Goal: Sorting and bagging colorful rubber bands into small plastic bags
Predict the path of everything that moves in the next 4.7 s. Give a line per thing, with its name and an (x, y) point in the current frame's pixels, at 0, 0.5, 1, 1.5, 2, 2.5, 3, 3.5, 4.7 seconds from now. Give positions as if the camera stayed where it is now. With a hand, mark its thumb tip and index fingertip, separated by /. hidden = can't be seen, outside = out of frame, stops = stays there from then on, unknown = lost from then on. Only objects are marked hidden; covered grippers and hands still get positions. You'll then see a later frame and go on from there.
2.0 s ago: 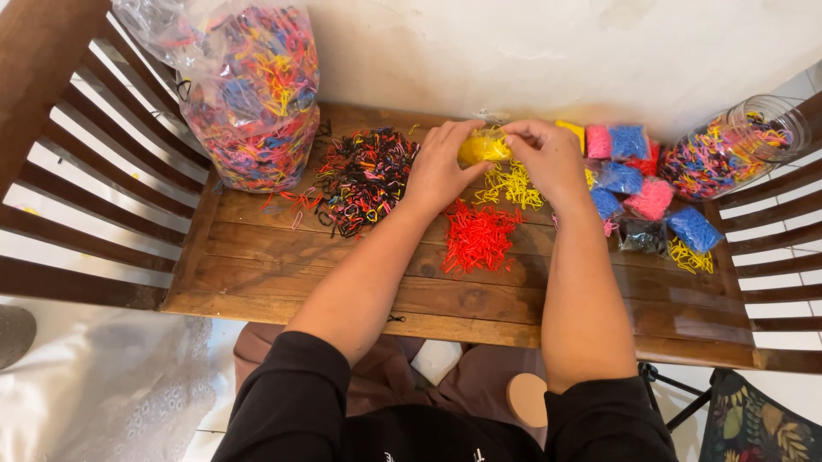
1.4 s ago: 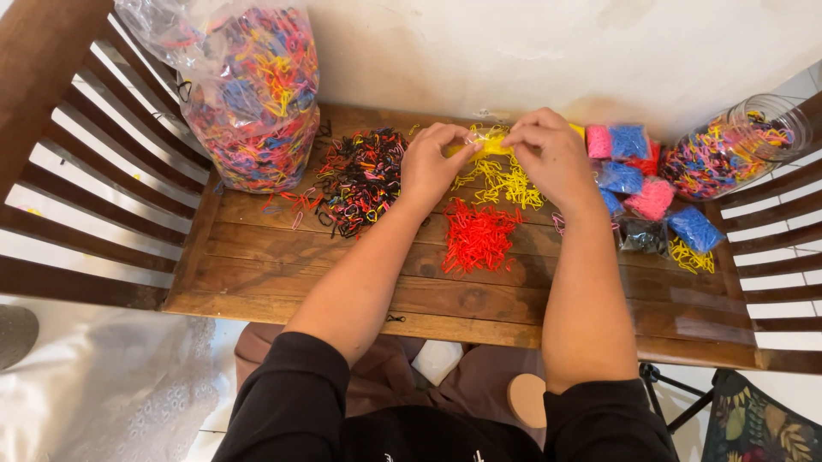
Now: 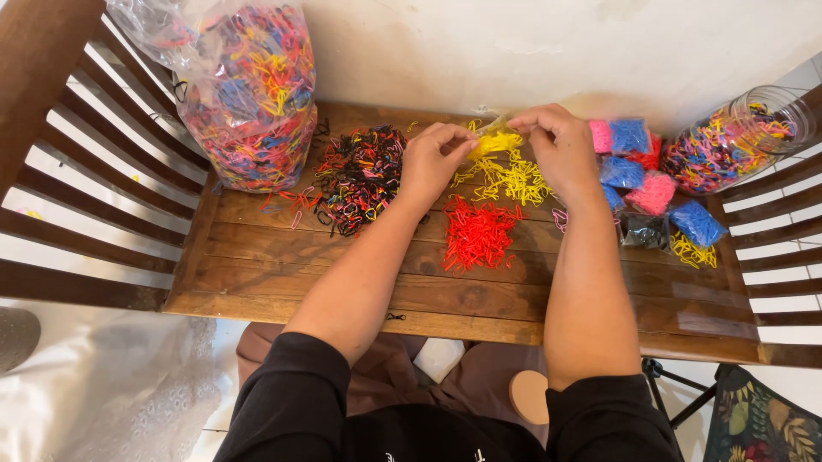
small clear bag of yellow rubber bands: (495, 140) (489, 144) (505, 136) (476, 126) (483, 141) (485, 147) (488, 143) (492, 138) (493, 147)
left hand: (475, 144)/(473, 138) (482, 142)/(484, 135) (481, 136)/(470, 102) (480, 145)/(475, 126) (477, 156)/(474, 136) (475, 160)/(479, 141) (477, 160)/(479, 141) (489, 162)/(490, 132) (458, 124)/(467, 109)
right hand: (533, 129)/(509, 122) (505, 127)/(503, 122) (527, 116)/(523, 114) (539, 147)/(544, 142) (534, 161)/(530, 157) (529, 123)/(535, 110) (528, 135)/(511, 119) (511, 124)/(508, 118) (528, 119)/(539, 125)

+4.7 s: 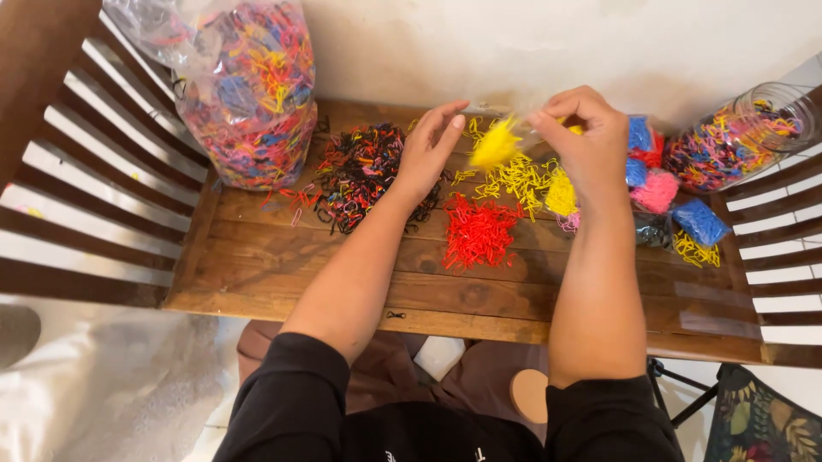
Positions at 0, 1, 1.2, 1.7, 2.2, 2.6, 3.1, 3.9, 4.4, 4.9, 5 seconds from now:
small clear bag of yellow rubber bands: (496, 144) (500, 151) (497, 138) (530, 119) (588, 161) hidden hidden (585, 161) stops
pile of loose yellow rubber bands: (515, 178) (515, 178) (515, 178) (515, 178) (515, 178) (515, 178) (515, 178) (505, 170) (508, 175) (494, 171) (492, 166)
left hand: (461, 120)/(469, 104) (479, 139)/(496, 136) (467, 124)/(479, 125) (457, 114)/(466, 96) (454, 118)/(457, 99) (486, 159)/(493, 146) (492, 187)/(493, 171) (475, 162)/(479, 136) (484, 175)/(489, 158) (467, 143)/(467, 125) (464, 144)/(462, 124)
right hand: (532, 115)/(543, 121) (532, 103)/(534, 81) (473, 136)/(480, 112) (498, 128)/(522, 71) (603, 148)/(598, 143) (540, 176)/(545, 168) (579, 181)/(574, 167) (553, 145)/(534, 115) (543, 144)/(526, 134) (514, 144)/(492, 145) (520, 138)/(500, 126)

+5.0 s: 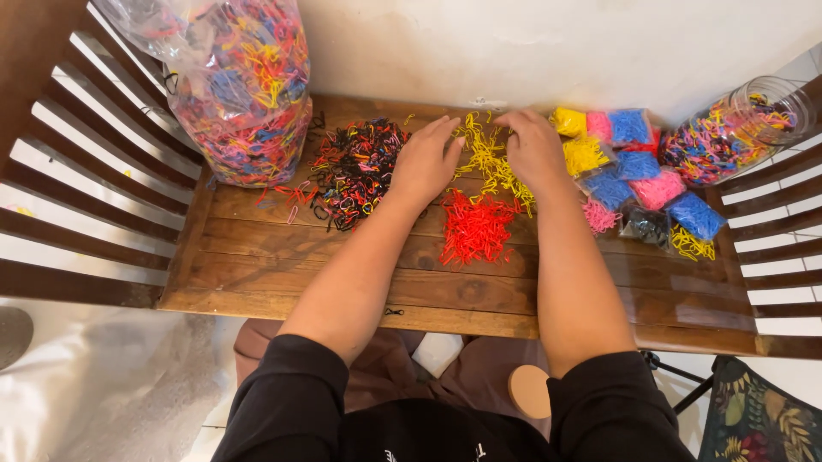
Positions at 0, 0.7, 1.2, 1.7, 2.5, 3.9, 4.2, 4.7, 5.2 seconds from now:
pile of loose yellow rubber bands: (489, 162) (462, 158) (489, 162) (498, 159) stops
left hand: (460, 140)/(458, 120) (435, 150)/(443, 155) (443, 157)/(443, 159) (428, 153)/(432, 157) (472, 178)/(466, 184) (464, 175)/(474, 174) (465, 175)/(473, 176) (465, 177)/(478, 179) (465, 177)/(471, 184)
right hand: (516, 134)/(497, 122) (453, 145)/(455, 116) (465, 167)/(469, 154) (516, 156)/(523, 154) (532, 204)/(534, 195) (537, 152)/(529, 146) (567, 175)/(560, 168) (523, 170)/(520, 164) (521, 201)/(530, 200)

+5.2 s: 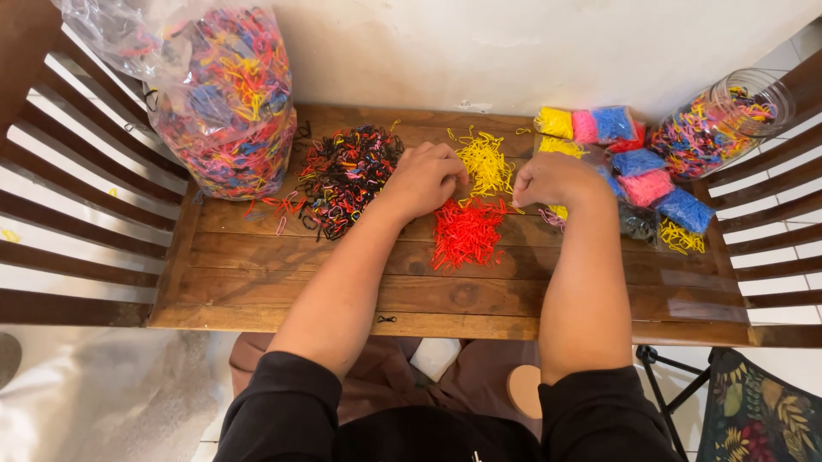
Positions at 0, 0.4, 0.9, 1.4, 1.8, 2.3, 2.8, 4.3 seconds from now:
left hand: (452, 181)/(460, 187) (451, 181)/(459, 187) (450, 178)/(455, 189) (444, 174)/(446, 186) (442, 174)/(450, 184) (447, 179)/(457, 184) (448, 179)/(459, 183) (458, 195)/(471, 202)
right hand: (510, 203)/(519, 201) (505, 162)/(508, 160) (484, 176)/(483, 167) (462, 206)/(466, 199) (472, 180)/(473, 175) (503, 165)/(504, 155) (500, 156)/(496, 157) (527, 197)/(530, 194)

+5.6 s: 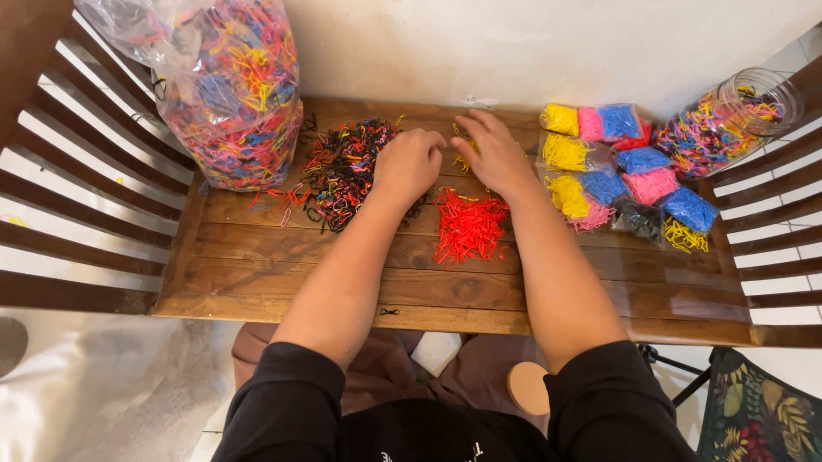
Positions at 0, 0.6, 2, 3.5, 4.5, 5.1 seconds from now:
pile of loose yellow rubber bands: (467, 150) (494, 161) (489, 162) (483, 155) stops
left hand: (430, 146)/(442, 146) (452, 161)/(457, 158) (455, 180)/(455, 173) (455, 193)/(454, 189) (454, 176)/(453, 173) (450, 178)/(447, 173)
right hand: (455, 141)/(458, 120) (552, 156)/(554, 156) (519, 156)/(512, 156) (470, 185)/(475, 183) (475, 204)/(480, 201) (485, 162)/(486, 162)

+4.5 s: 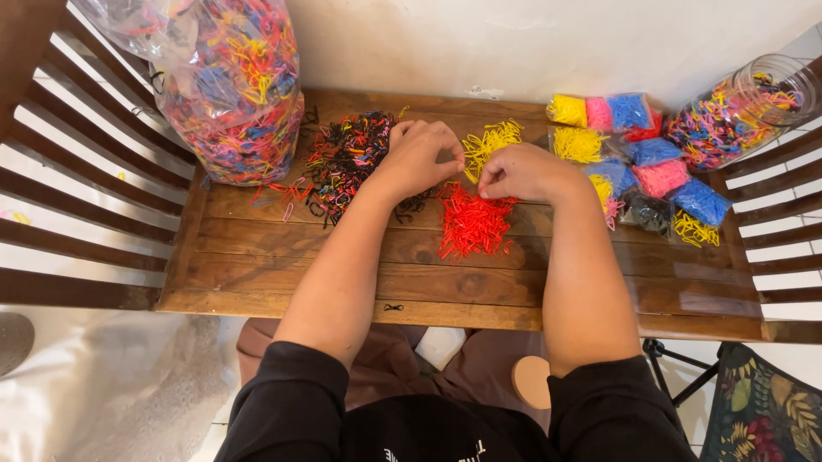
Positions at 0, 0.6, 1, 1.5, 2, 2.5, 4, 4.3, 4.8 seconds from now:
pile of loose yellow rubber bands: (489, 144) (489, 144) (489, 144) (482, 157) (483, 165) (507, 159) stops
left hand: (459, 169)/(458, 166) (455, 172)/(452, 166) (448, 182)/(445, 180) (437, 126)/(436, 124) (432, 150)/(429, 147) (455, 154)/(449, 148) (406, 128)/(397, 129) (234, 149)/(239, 153) outside
right hand: (481, 197)/(485, 195) (490, 155)/(491, 154) (537, 137)/(526, 131) (478, 125)/(484, 119) (474, 147)/(475, 146) (538, 130)/(523, 119) (429, 161)/(425, 159) (428, 161)/(426, 161) (433, 156)/(430, 159)

